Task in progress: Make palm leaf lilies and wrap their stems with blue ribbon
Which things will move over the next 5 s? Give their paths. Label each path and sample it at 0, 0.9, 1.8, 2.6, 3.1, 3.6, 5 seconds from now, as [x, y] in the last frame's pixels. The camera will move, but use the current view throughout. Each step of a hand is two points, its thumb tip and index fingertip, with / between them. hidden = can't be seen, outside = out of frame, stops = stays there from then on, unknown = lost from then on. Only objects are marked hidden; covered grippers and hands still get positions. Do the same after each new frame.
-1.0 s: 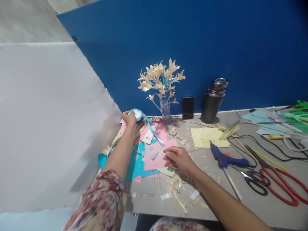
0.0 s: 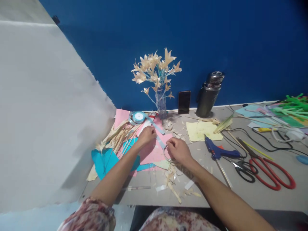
cut strip of light blue ribbon: [162, 144] [162, 142] [157, 152] [158, 151] [203, 156] [194, 165] [178, 147]
single palm leaf lily on wire stem: [101, 147] [101, 147] [101, 151] [83, 151] [156, 132] [158, 133] [101, 139]
left hand: [155, 135]/[155, 137] [159, 130]/[156, 133] [109, 163]/[103, 171] [95, 169]/[94, 172] [155, 146]/[152, 151] [153, 143]/[154, 146] [113, 153]/[116, 155]
right hand: [169, 143]/[167, 146] [166, 143]/[167, 147] [161, 152]/[161, 156] [162, 150]/[163, 155] [198, 148]/[197, 151] [189, 156]/[190, 163] [178, 148]/[175, 146]

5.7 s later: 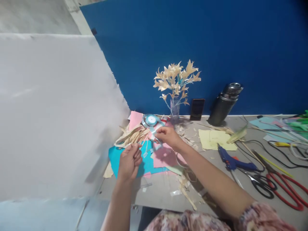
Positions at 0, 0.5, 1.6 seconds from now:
cut strip of light blue ribbon: [155, 138] [186, 140] [194, 161]
single palm leaf lily on wire stem: [146, 137] [188, 130] [195, 132]
left hand: [140, 143]/[140, 148] [192, 144]/[185, 147] [206, 150]/[200, 152]
right hand: [155, 133]/[155, 138] [191, 153]/[189, 156] [244, 152]/[239, 150]

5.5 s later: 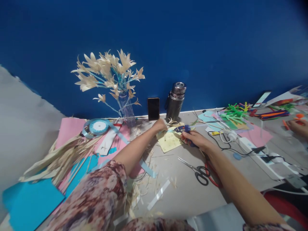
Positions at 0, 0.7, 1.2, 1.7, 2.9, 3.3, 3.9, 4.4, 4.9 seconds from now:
cut strip of light blue ribbon: [169, 130] [169, 131] [170, 131] [170, 131] [155, 141] [150, 167] [142, 187] [140, 185] [140, 186]
single palm leaf lily on wire stem: [171, 123] [171, 123] [171, 123] [171, 123] [150, 115] [140, 131] [132, 141] [134, 138] [138, 140]
blue hot glue gun: [185, 131] [181, 129] [185, 131] [185, 130] [185, 149] [185, 158] stops

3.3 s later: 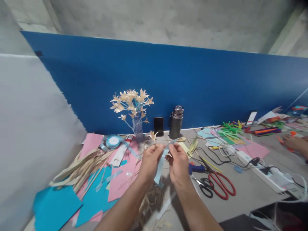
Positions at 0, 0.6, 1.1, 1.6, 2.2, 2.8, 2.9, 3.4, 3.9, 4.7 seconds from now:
cut strip of light blue ribbon: [161, 164] [156, 179] [154, 178] [154, 179] [154, 178] [151, 180] [150, 181] [150, 178] [152, 179] [149, 185]
single palm leaf lily on wire stem: [154, 137] [148, 145] [149, 143] [152, 144] [153, 146] [151, 146] [151, 146] [152, 147] [155, 148] [155, 152]
left hand: [164, 144]/[164, 150] [148, 160]/[145, 160] [147, 159]/[146, 156] [150, 160]/[149, 157] [149, 161]/[147, 155] [148, 161]/[149, 158] [148, 161]/[148, 157] [149, 163]/[149, 160] [148, 165]/[151, 158] [151, 164]/[151, 167]
right hand: [170, 144]/[170, 148] [151, 159]/[152, 160] [148, 160]/[149, 161] [149, 160]/[150, 159] [151, 159]/[152, 161] [148, 161]/[149, 162] [150, 161]/[149, 161] [152, 155]/[151, 157] [152, 155]/[151, 158] [156, 157]/[154, 158]

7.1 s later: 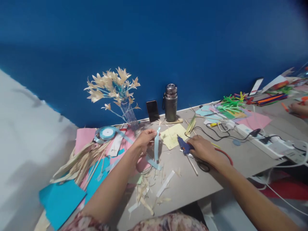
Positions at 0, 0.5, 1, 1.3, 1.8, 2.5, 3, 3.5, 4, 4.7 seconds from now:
cut strip of light blue ribbon: [156, 150] [162, 141] [164, 147] [164, 147] [162, 148] [164, 157] [160, 161] [167, 158] [162, 172] [165, 150]
single palm leaf lily on wire stem: [159, 128] [164, 126] [169, 122] [171, 123] [172, 123] [174, 124] [167, 130] [171, 129] [172, 131] [175, 132]
blue hot glue gun: [184, 146] [204, 134] [194, 136] [187, 137] [188, 139] [180, 150] stops
left hand: [161, 133]/[156, 136] [165, 131]/[161, 133] [169, 131]/[165, 136] [171, 131]/[166, 136] [170, 132]/[165, 138] [170, 139]/[166, 145] [164, 145]/[162, 150] [163, 150]/[166, 156] [167, 153]/[166, 160] [168, 154]/[165, 148]
right hand: [192, 149]/[188, 144] [203, 138]/[198, 137] unknown

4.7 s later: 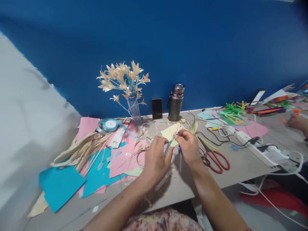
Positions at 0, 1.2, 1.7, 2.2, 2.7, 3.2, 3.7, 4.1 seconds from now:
cut strip of light blue ribbon: [169, 146] [167, 144] [168, 146] [168, 148] [168, 150] [169, 149] [172, 147] [171, 153]
single palm leaf lily on wire stem: [180, 129] [178, 135] [181, 139] [181, 138] [180, 139] [180, 137] [182, 138] [186, 140]
left hand: [171, 149]/[169, 144] [164, 145]/[161, 149] [161, 147]/[163, 150] [167, 149]/[165, 154] [164, 148]/[164, 154] [165, 153]/[171, 154] [168, 155]/[174, 154] [170, 150]/[168, 155]
right hand: [175, 135]/[178, 140] [175, 140]/[174, 143] [172, 140]/[174, 142] [177, 141]/[174, 143] [176, 143]/[174, 145] [173, 146]/[173, 147] [176, 142]/[177, 144] [179, 144]/[180, 148]

